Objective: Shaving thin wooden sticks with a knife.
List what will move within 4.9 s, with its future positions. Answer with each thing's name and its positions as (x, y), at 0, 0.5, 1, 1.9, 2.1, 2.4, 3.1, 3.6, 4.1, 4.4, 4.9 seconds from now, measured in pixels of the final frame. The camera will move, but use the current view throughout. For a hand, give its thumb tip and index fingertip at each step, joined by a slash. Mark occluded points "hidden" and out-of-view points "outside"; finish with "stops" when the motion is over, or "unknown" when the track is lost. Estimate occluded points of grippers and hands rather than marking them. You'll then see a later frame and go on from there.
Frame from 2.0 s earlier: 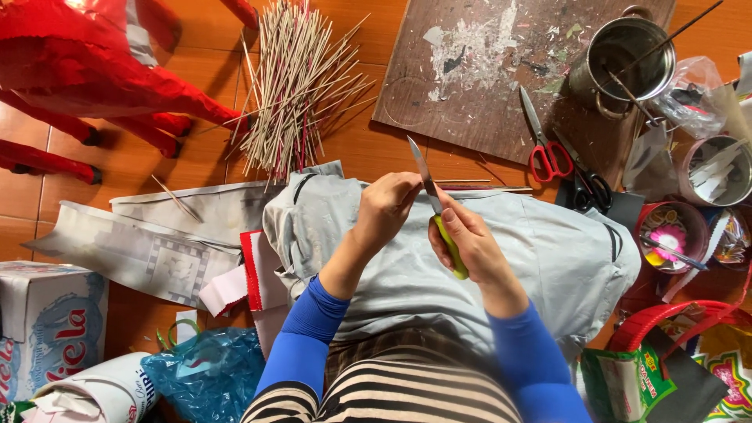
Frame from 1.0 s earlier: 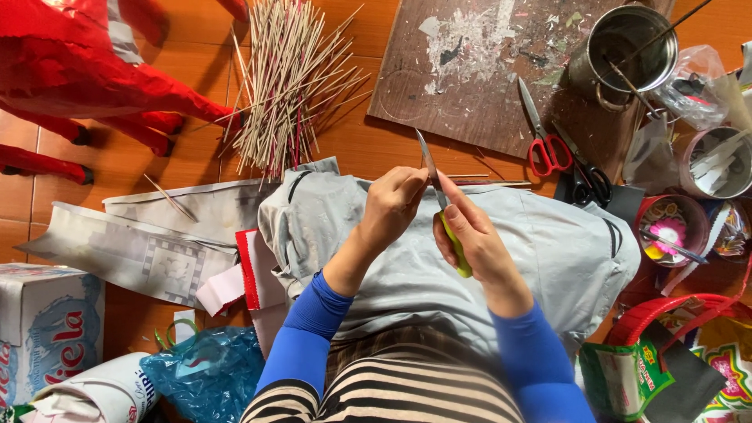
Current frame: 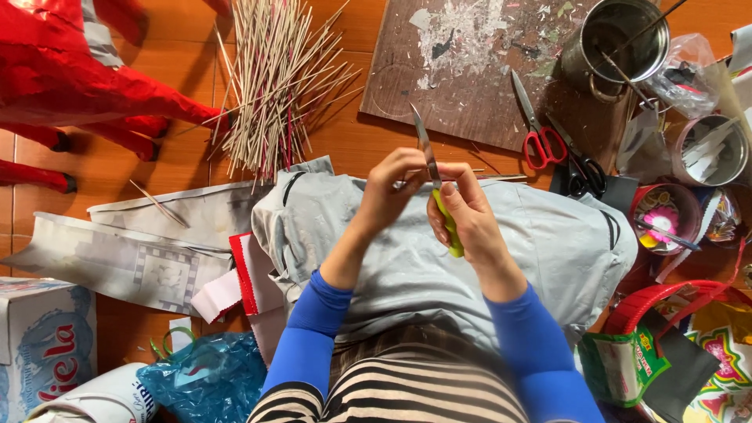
knife with yellow-green handle: (436, 184) (423, 182) (419, 181) (419, 184) (419, 182) (419, 184) (421, 185) (416, 182) (438, 167) (428, 177) (432, 177)
thin pale wooden stick: (428, 169) (416, 170) (416, 172) (420, 177) (418, 177) (420, 177) (424, 161) (404, 158) (384, 118) (387, 123) (372, 129)
left hand: (426, 176)/(430, 164) (413, 165)/(423, 166) (412, 165)/(422, 170) (414, 168)/(425, 178) (413, 167)/(424, 175) (416, 169)/(426, 178) (418, 173)/(420, 163) (411, 165)/(412, 162) (397, 145)/(398, 151) (401, 159)/(405, 155) (390, 161)/(385, 138)
right hand: (447, 184)/(435, 172) (429, 181)/(414, 154) (425, 178)/(407, 160) (424, 181)/(408, 165) (424, 179)/(407, 170) (425, 179)/(408, 170) (423, 177)/(410, 175) (418, 178)/(410, 165) (433, 170)/(422, 163) (415, 189)/(412, 190) (419, 186)/(416, 189)

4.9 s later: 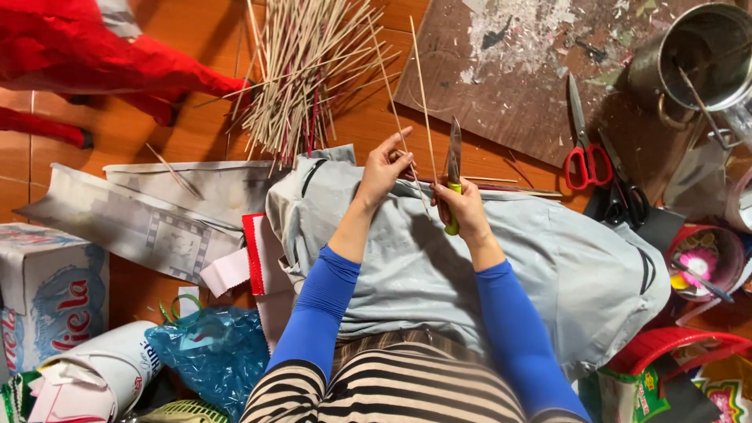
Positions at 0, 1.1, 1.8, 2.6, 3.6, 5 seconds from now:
knife with yellow-green handle: (454, 177) (441, 179) (481, 167) (484, 168) (464, 203) (441, 227)
thin wooden stick with reddish tint: hidden hidden (480, 180) (470, 171) (430, 177) (431, 180)
left hand: (411, 154)/(410, 128) (357, 112)/(352, 87) (436, 176)/(435, 172) (440, 164)/(432, 143) (420, 187)/(432, 169) (424, 193)/(433, 185)
right hand: (438, 185)/(435, 187) (426, 184)/(423, 186) (464, 169)/(459, 168) (481, 174)/(483, 172) (470, 213)/(456, 181) (446, 231)/(437, 187)

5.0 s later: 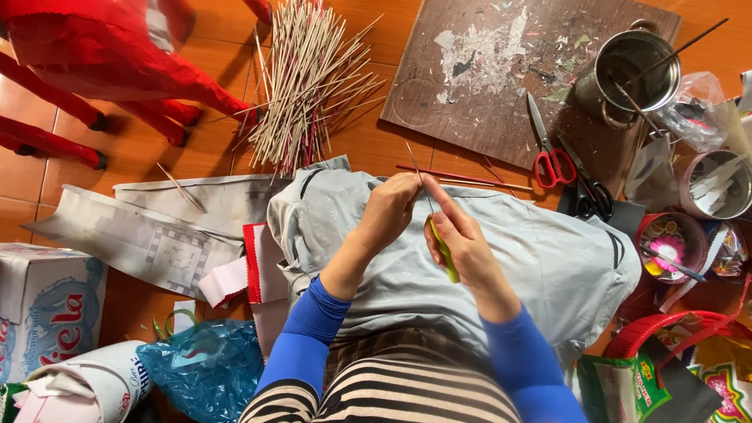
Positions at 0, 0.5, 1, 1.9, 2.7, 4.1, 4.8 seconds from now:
knife with yellow-green handle: (431, 213) (436, 211) (438, 204) (437, 189) (430, 202) (429, 225) (443, 204)
thin wooden stick with reddish tint: (419, 179) (425, 182) (428, 178) (431, 173) (429, 185) (430, 187) (516, 155)
left hand: (414, 190)/(422, 183) (419, 192)/(431, 186) (424, 188)/(434, 181) (428, 179)/(433, 165) (418, 182)/(428, 184) (428, 190)/(429, 181) (418, 189)/(419, 195)
right hand: (436, 214)/(426, 180) (444, 210)/(428, 192) (446, 200)/(433, 188) (443, 187)/(430, 160) (435, 196)/(427, 173) (424, 205)/(417, 196) (449, 196)/(438, 184)

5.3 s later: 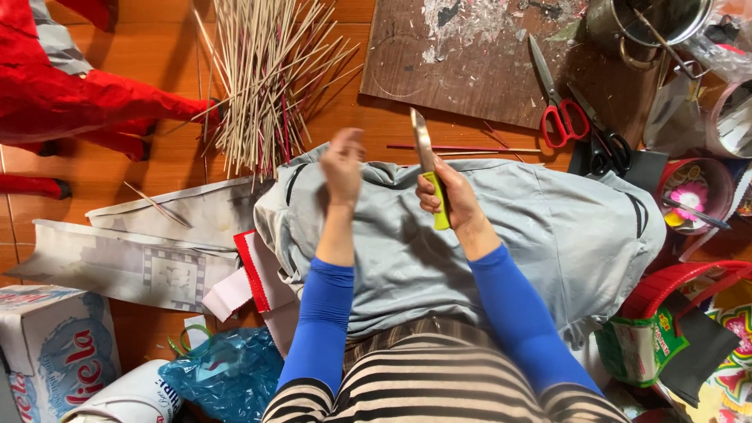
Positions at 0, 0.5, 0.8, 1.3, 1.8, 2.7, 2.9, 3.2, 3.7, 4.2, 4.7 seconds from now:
knife with yellow-green handle: (429, 169) (511, 164) (517, 166) (513, 165) (585, 160) (436, 200) (434, 198) (433, 195) (441, 192) (432, 180) (435, 187)
thin red wooden stick: (463, 148) (463, 148) (476, 146) (433, 110) (417, 149) (422, 177) (421, 177) (421, 175) (428, 174) stops
left hand: (354, 141)/(359, 131) (276, 122)/(259, 113) (400, 146)/(401, 134) (384, 136)/(384, 129) (370, 151)/(364, 145) (416, 178)/(419, 168) (415, 177)/(419, 167) (413, 178)/(421, 165) (425, 174)/(431, 165) (421, 166)/(426, 170) (420, 167)/(429, 168)
right hand: (437, 162)/(426, 155) (522, 156)/(502, 141) (536, 156)/(514, 143) (532, 154)/(508, 142) (613, 155)/(586, 133) (453, 201)/(422, 173) (448, 200)/(423, 170) (445, 199)/(424, 168) (451, 189)/(438, 182) (438, 191)/(424, 157) (440, 185)/(423, 157)

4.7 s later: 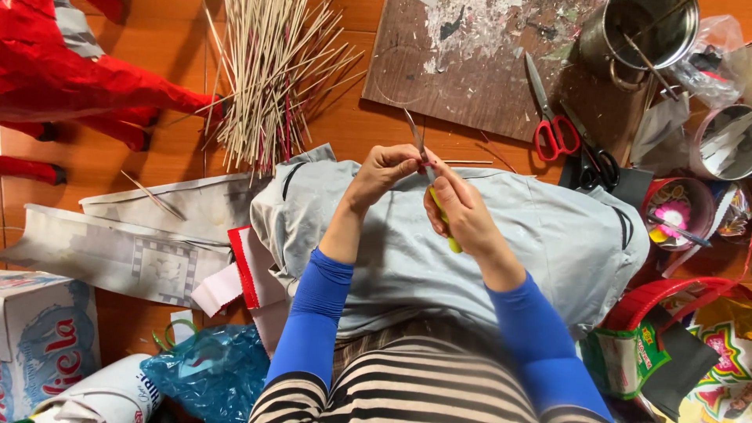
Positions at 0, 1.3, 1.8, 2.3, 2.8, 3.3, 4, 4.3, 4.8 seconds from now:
knife with yellow-green handle: (431, 181) (421, 168) (420, 168) (413, 166) (411, 174) (412, 184) (431, 146) (432, 163) (446, 172)
thin red wooden stick: (424, 163) (421, 154) (423, 146) (412, 141) (409, 140) (408, 140) (224, 54) (223, 39) hidden
left hand: (418, 161)/(426, 164) (407, 152)/(422, 157) (410, 149)/(421, 154) (412, 151)/(411, 134) (410, 151)/(410, 142) (408, 149)/(408, 141) (250, 76)/(248, 63) (241, 66)/(225, 45) (424, 165)/(427, 159)
right hand: (436, 179)/(422, 151) (422, 167)/(413, 148) (424, 162)/(414, 148) (417, 157)/(404, 145) (411, 164)/(402, 155) (411, 168)/(407, 150) (424, 160)/(428, 153) (436, 180)/(440, 171) (442, 186)/(446, 177)

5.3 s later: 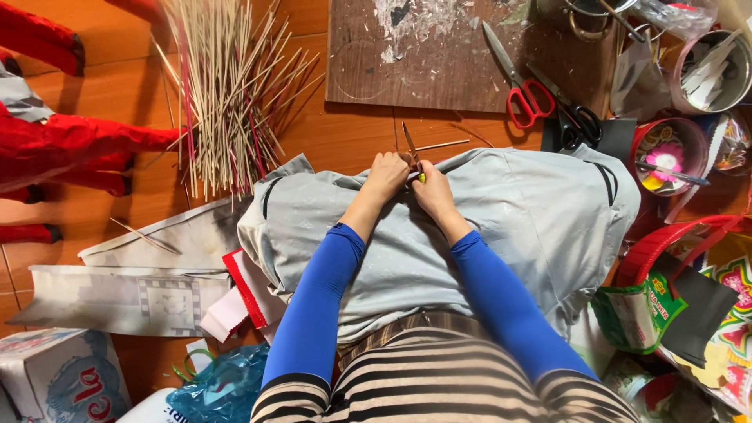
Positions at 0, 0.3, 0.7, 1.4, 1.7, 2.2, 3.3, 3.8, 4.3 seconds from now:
knife with yellow-green handle: (417, 162) (424, 158) (424, 157) (395, 176) (412, 165) (386, 242) (399, 244) (394, 235) (391, 230)
thin dark red wooden stick: (410, 163) (425, 133) (390, 86) (317, 141) (321, 189) (366, 202) (384, 218) (386, 209) (386, 210)
reddish wooden stick with pale tip: (434, 142) (437, 128) (398, 83) (361, 118) stops
left hand: (404, 167)/(402, 167) (389, 148)/(391, 142) (364, 126)/(364, 114) (279, 117)/(279, 97) (297, 154)/(296, 136) (369, 208)/(370, 195) (385, 218)/(389, 210) (380, 207)/(392, 202) (383, 208)/(394, 207)
right hand: (414, 178)/(415, 168) (418, 170)/(420, 152) (418, 166)/(418, 151) (386, 190)/(384, 190) (393, 178)/(392, 159) (393, 247)/(371, 203) (407, 246)/(389, 222) (399, 237)/(384, 206) (397, 237)/(383, 196)

